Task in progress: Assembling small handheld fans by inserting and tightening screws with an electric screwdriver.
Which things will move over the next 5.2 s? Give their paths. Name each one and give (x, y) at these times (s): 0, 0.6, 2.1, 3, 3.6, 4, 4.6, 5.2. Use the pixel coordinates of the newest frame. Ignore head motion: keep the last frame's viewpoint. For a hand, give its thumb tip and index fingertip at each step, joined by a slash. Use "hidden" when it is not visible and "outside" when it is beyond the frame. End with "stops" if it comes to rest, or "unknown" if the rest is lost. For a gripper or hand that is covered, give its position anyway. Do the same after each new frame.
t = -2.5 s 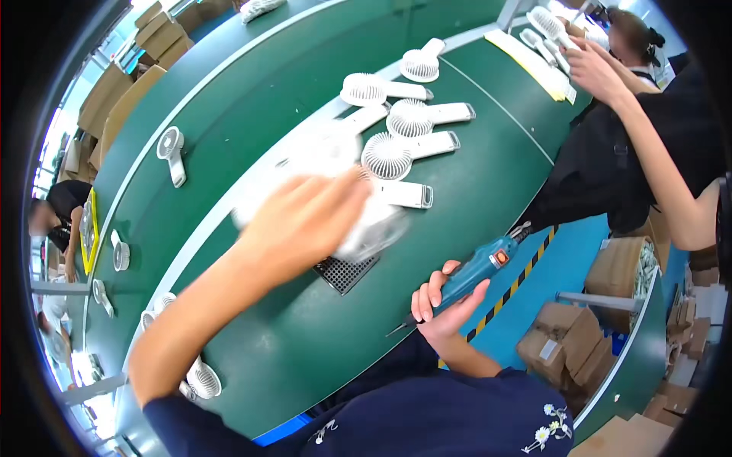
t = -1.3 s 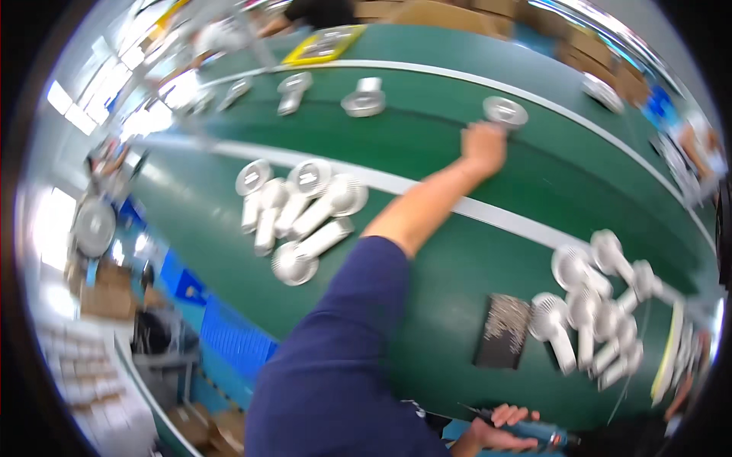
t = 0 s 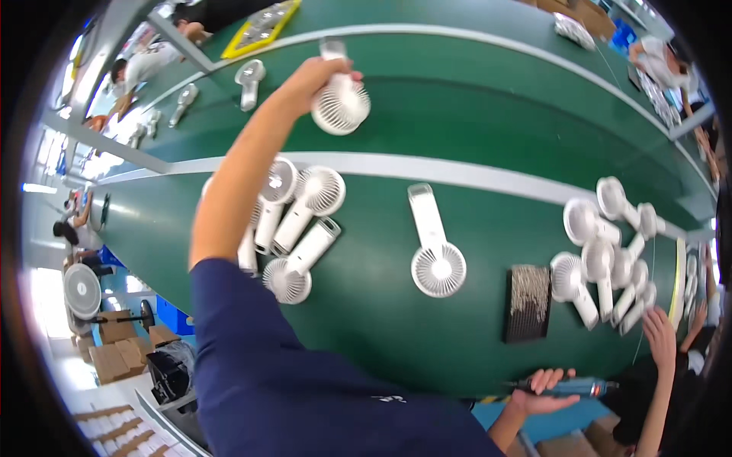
teal electric screwdriver: (568, 387) (566, 388) (606, 356) (572, 377) (569, 373) (578, 372) (583, 351) (587, 351)
white handheld fan: (433, 248) (429, 247) (451, 345) (441, 349) stops
white handheld fan: (339, 94) (437, 302) (465, 306) (455, 316) (437, 309) (439, 309) (443, 309) (445, 309)
left hand: (348, 64)/(354, 68) (449, 281)/(446, 243) (496, 342)/(516, 326) (481, 338)/(494, 329) (483, 334)/(495, 325) (484, 333)/(497, 323) (483, 334)/(497, 324) (476, 332)/(492, 313)
right hand: (579, 394)/(573, 369) (573, 402)/(566, 370) (628, 393)/(628, 331) (572, 421)/(568, 349) (574, 419)/(565, 345) (585, 418)/(580, 348) (593, 395)/(585, 316) (599, 394)/(591, 317)

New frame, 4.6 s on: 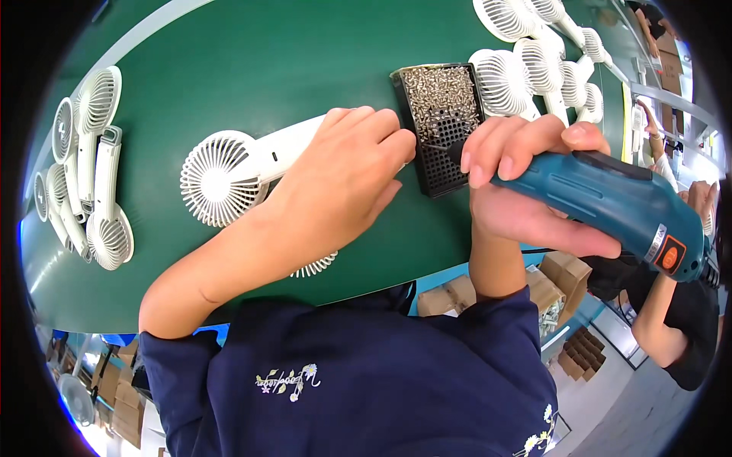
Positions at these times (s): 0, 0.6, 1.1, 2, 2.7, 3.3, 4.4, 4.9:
teal electric screwdriver: (589, 197) (592, 196) (588, 217) (593, 236) (589, 226) (602, 253) (601, 199) (607, 182)
white handheld fan: (324, 232) (324, 232) (341, 200) (332, 195) (338, 197) (339, 195) (330, 215) (330, 215)
left hand: (389, 183)/(406, 161) (375, 183)/(390, 144) (378, 200)/(368, 168) (381, 198)/(391, 162) (383, 187)/(389, 180) (400, 194)/(413, 173) unknown
right hand: (610, 273)/(588, 126) (615, 269)/(596, 130) (601, 292)/(580, 149) (621, 321)/(626, 182) (627, 307)/(626, 182) (601, 332)/(590, 183) (610, 248)/(604, 145) (612, 245)/(602, 121)

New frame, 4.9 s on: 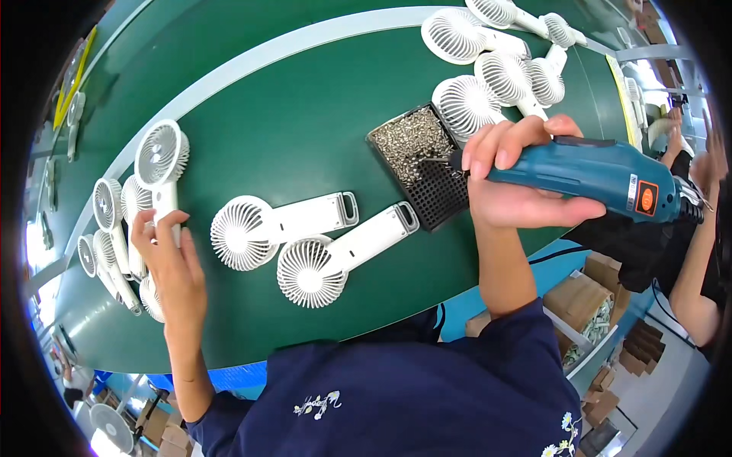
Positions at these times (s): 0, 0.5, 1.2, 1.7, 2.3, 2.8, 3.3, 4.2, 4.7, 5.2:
teal electric screwdriver: (578, 174) (580, 175) (567, 210) (479, 204) (449, 214) (515, 217) (505, 214) (455, 315) (594, 312) (562, 347)
white handheld fan: (337, 257) (337, 257) (337, 257) (337, 257) (337, 257) (337, 257) (337, 257) (331, 262) (322, 268) (556, 90)
white handheld fan: (276, 225) (276, 225) (272, 226) (273, 222) (275, 222) (269, 226) (268, 231) (260, 236) (259, 239) (539, 51)
white handheld fan: (164, 177) (169, 191) stops
left hand: (179, 235)/(178, 216) (260, 227)/(257, 201) (371, 229)/(366, 218) (343, 222)/(340, 198) (343, 221)/(337, 196) (346, 216)/(339, 209) (352, 236)/(344, 229) (353, 256)/(335, 221) (329, 286)/(331, 246) (556, 124)/(565, 109)
right hand: (603, 236)/(553, 115) (616, 234)/(581, 113) (627, 270)/(564, 145) (540, 297)/(369, 133) (507, 320)/(344, 151) (594, 309)/(452, 127) (603, 277)/(403, 178) (501, 373)/(378, 265) (602, 337)/(597, 289) (586, 334)/(581, 296)

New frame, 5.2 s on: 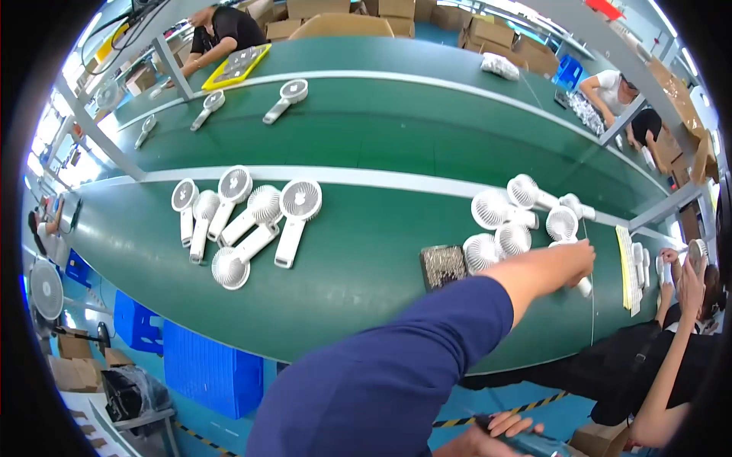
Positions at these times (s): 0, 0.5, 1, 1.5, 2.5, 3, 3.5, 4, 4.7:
teal electric screwdriver: (528, 442) (512, 366) (487, 331) (505, 324) (547, 305) (523, 274) (517, 275) (502, 274) (496, 276)
white handheld fan: (288, 98) (288, 98) (276, 97) (255, 104) (406, 243) stops
white handheld fan: (209, 109) (209, 109) (209, 109) (236, 98) (371, 243) (374, 246) (378, 252) (375, 257) (373, 262)
left hand: (565, 290)/(576, 279) (416, 118)/(413, 108) (278, 113)/(267, 105) (251, 123)/(243, 112) (371, 283)/(381, 276) (404, 305)/(416, 255) (418, 300)/(428, 276) (419, 303)/(420, 293) (422, 296)/(426, 285)
right hand: (553, 433)/(552, 399) (530, 377)/(508, 347) (534, 355)/(509, 312) (527, 324)/(499, 284) (569, 341)/(543, 272) (548, 311)/(513, 242) (555, 303)/(522, 242) (544, 299)/(504, 239) (524, 321)/(481, 244)

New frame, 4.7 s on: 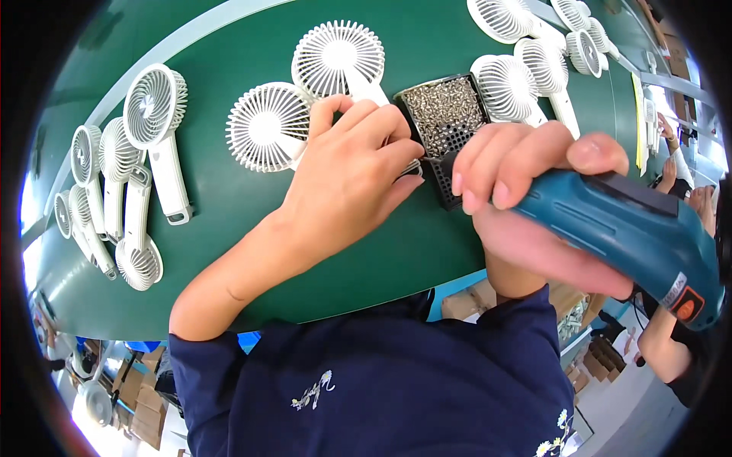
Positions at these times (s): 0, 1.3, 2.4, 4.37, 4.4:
teal electric screwdriver: (600, 223) (604, 212) (570, 174) (598, 182) (604, 190)
white handheld fan: (300, 142) (300, 142) (300, 142) (308, 158) (309, 159)
left hand: (405, 178)/(409, 162) (409, 179)/(411, 166) (408, 216)/(390, 205) (387, 206)/(399, 147) (391, 206)/(402, 149)
right hand: (618, 311)/(599, 155) (639, 294)/(627, 162) (639, 205)/(602, 134) (625, 253)/(605, 121) (626, 260)/(612, 129)

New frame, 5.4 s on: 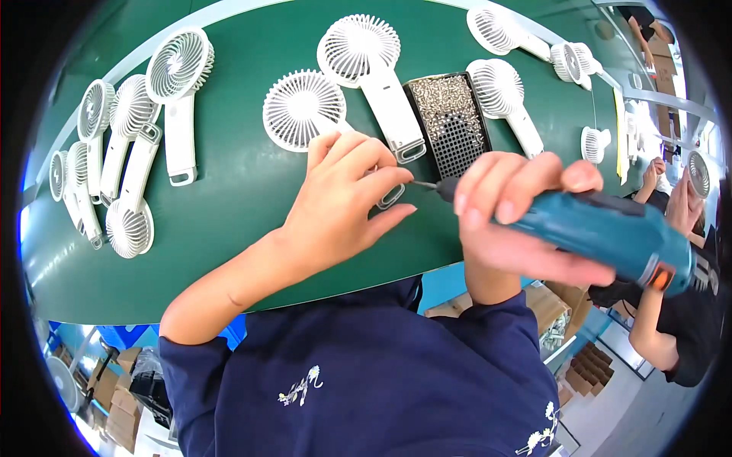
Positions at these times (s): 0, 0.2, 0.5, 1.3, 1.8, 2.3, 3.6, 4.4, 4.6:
teal electric screwdriver: (578, 228) (560, 235) (547, 247) (584, 151) (612, 216) (595, 216) (589, 236) (524, 245) (536, 258)
white handheld fan: (373, 77) (373, 77) (373, 77) (373, 77) (373, 77) (373, 77) (373, 77) (531, 52) (589, 119)
white handheld fan: (327, 134) (322, 132) (323, 131) (326, 130) (326, 132) (324, 132) (321, 124) (494, 93) (569, 120)
left hand: (398, 206)/(399, 189) (386, 203)/(390, 182) (386, 198)/(389, 180) (399, 182)/(403, 163) (421, 182)/(420, 162) (406, 199)/(404, 192) (353, 175)/(383, 136) (528, 123)/(542, 91) (565, 150)/(571, 125)
right hand: (608, 292)/(584, 169) (574, 307)/(541, 174) (554, 323)/(517, 177) (615, 211)/(579, 95) (648, 280)/(650, 159) (625, 279)/(601, 169) (615, 293)/(615, 207) (537, 260)/(521, 224) (546, 253)/(527, 220)

